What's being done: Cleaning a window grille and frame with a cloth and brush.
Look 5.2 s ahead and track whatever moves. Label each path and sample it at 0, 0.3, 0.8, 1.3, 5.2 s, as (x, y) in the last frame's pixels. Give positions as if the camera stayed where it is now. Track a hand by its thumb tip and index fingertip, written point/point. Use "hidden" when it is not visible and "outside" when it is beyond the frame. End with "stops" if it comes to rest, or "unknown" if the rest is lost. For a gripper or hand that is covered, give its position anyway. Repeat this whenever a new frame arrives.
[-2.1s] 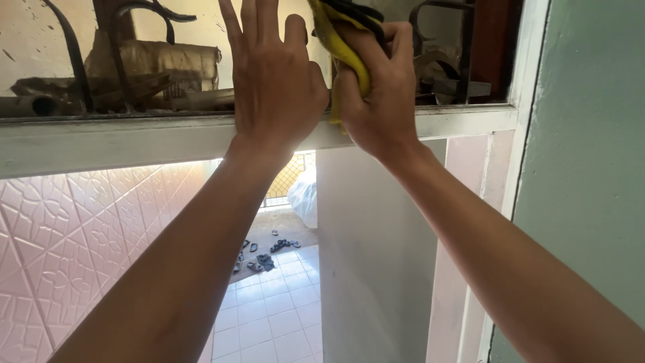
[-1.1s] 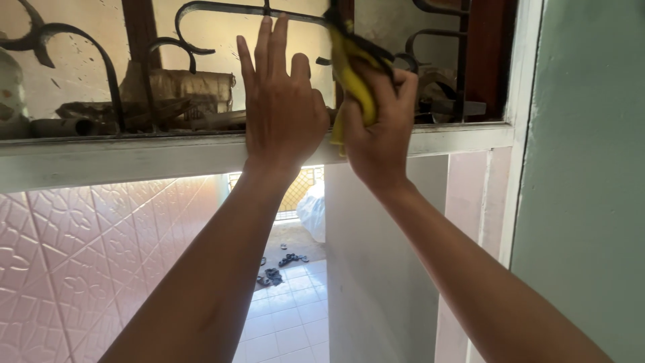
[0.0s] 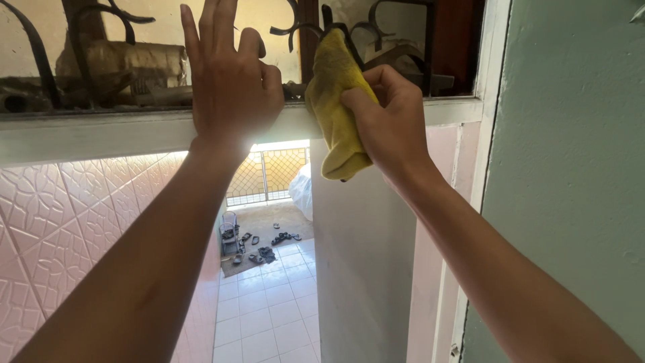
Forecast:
yellow cloth with black trim: (338, 101) (344, 115) (346, 137) (342, 164) (286, 137)
right hand: (347, 91)/(346, 93) (361, 101)/(362, 103) (364, 123)/(365, 119) (351, 129)/(350, 124) (438, 269)/(430, 209)

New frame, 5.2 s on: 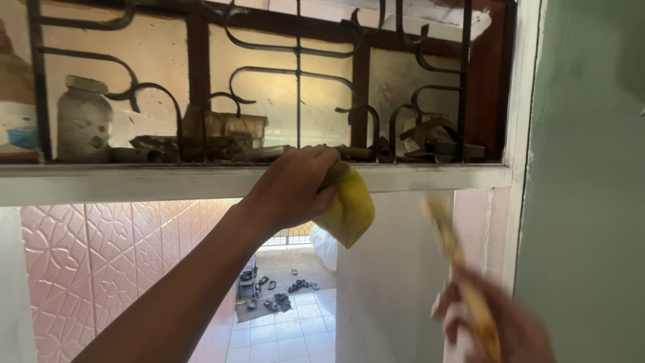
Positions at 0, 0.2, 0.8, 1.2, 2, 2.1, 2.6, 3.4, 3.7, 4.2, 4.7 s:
yellow cloth with black trim: (346, 202) (331, 199) (314, 198) (317, 196) (328, 189) stops
paintbrush with yellow wooden handle: (461, 270) (448, 164) (424, 127) (406, 112) (378, 145) (376, 146) (354, 118) (376, 126) (353, 143) (404, 150) (384, 140)
left hand: (332, 187)/(333, 168) (317, 183)/(319, 163) (311, 178)/(302, 164) (315, 172)/(305, 161) (323, 161)/(310, 155) (323, 160)/(310, 154) (322, 161)/(309, 153) (319, 161)/(310, 152) (321, 162)/(310, 156) stops
right hand: (470, 323)/(461, 271) (448, 219)/(447, 166) (427, 122)/(415, 118) (388, 133)/(383, 108) (366, 156)/(357, 144) (365, 159)/(356, 146) (346, 132)/(346, 114) (362, 135)/(367, 119) (344, 156)/(344, 135) (401, 151)/(404, 138) (381, 153)/(383, 133)

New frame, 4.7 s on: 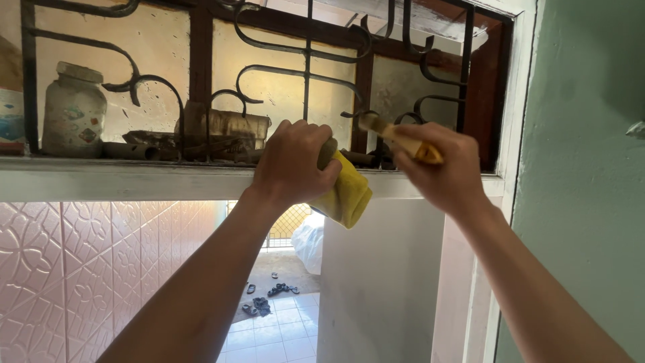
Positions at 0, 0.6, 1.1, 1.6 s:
paintbrush with yellow wooden handle: (400, 137) (417, 118) (395, 140) (399, 116)
right hand: (396, 150)/(399, 130) (409, 131)/(413, 115) (392, 144)/(390, 126) (397, 124)/(392, 107)

